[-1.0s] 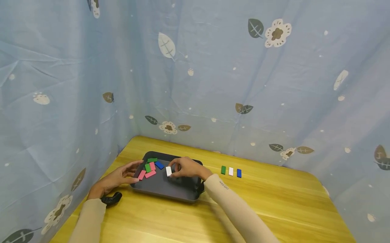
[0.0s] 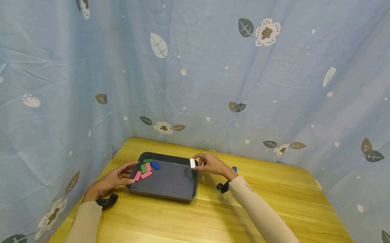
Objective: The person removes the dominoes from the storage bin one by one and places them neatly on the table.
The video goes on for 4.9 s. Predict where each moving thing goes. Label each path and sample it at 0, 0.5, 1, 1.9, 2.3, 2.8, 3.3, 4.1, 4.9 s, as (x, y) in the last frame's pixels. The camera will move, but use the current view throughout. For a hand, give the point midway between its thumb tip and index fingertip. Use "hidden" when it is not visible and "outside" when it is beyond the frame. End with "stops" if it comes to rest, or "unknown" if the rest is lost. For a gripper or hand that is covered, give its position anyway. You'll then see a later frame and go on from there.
white domino: (193, 163) (209, 164) (223, 165) (242, 169) (244, 171) stops
right hand: (191, 165) (207, 165) (222, 167) (240, 170) (243, 172) (242, 172) (242, 172) (231, 164) (204, 159)

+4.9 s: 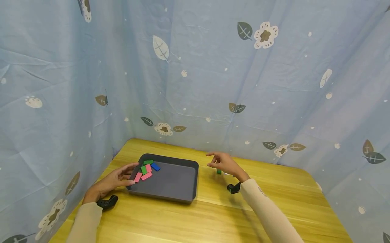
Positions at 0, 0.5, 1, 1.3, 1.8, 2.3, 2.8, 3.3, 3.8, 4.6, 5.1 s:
blue domino: (155, 167) (155, 167) (155, 167) (155, 167) (155, 167) (155, 167) (154, 167) (154, 167) (161, 165) (183, 162) (197, 162)
right hand: (204, 160) (185, 163) (169, 168) (164, 169) (163, 169) (158, 171) (154, 169) (154, 169) (159, 167) (182, 163) (196, 164)

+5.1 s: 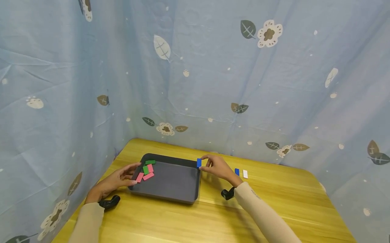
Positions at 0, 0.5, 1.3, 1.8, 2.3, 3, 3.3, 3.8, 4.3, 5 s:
blue domino: (199, 163) (217, 164) (241, 170) (250, 174) stops
right hand: (198, 164) (216, 165) (240, 171) (249, 175) (252, 176) (252, 174) (248, 170) (231, 164) (212, 161) (186, 160)

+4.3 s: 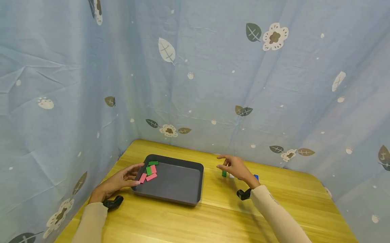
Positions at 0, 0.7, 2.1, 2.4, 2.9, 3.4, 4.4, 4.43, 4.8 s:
green domino: (154, 163) (154, 163) (154, 163) (154, 163) (154, 166) (154, 166) (159, 168) (159, 167) (164, 165)
right hand: (215, 163) (189, 162) (156, 166) (155, 166) (156, 172) (152, 167) (157, 169) (158, 169) (162, 166)

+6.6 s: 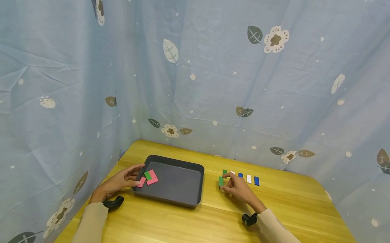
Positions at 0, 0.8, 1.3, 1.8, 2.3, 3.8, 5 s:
right hand: (219, 183) (223, 187) (223, 183) (208, 172) (189, 168) (153, 172) (153, 173)

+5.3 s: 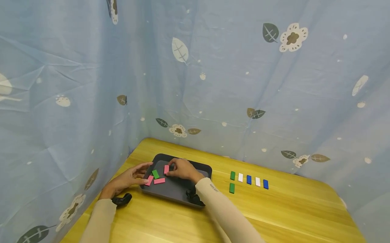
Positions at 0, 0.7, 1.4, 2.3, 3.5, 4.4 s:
pink domino: (166, 169) (182, 170) (200, 169) (226, 179) (241, 189) (241, 190)
right hand: (165, 170) (180, 171) (199, 170) (225, 180) (240, 191) (239, 186)

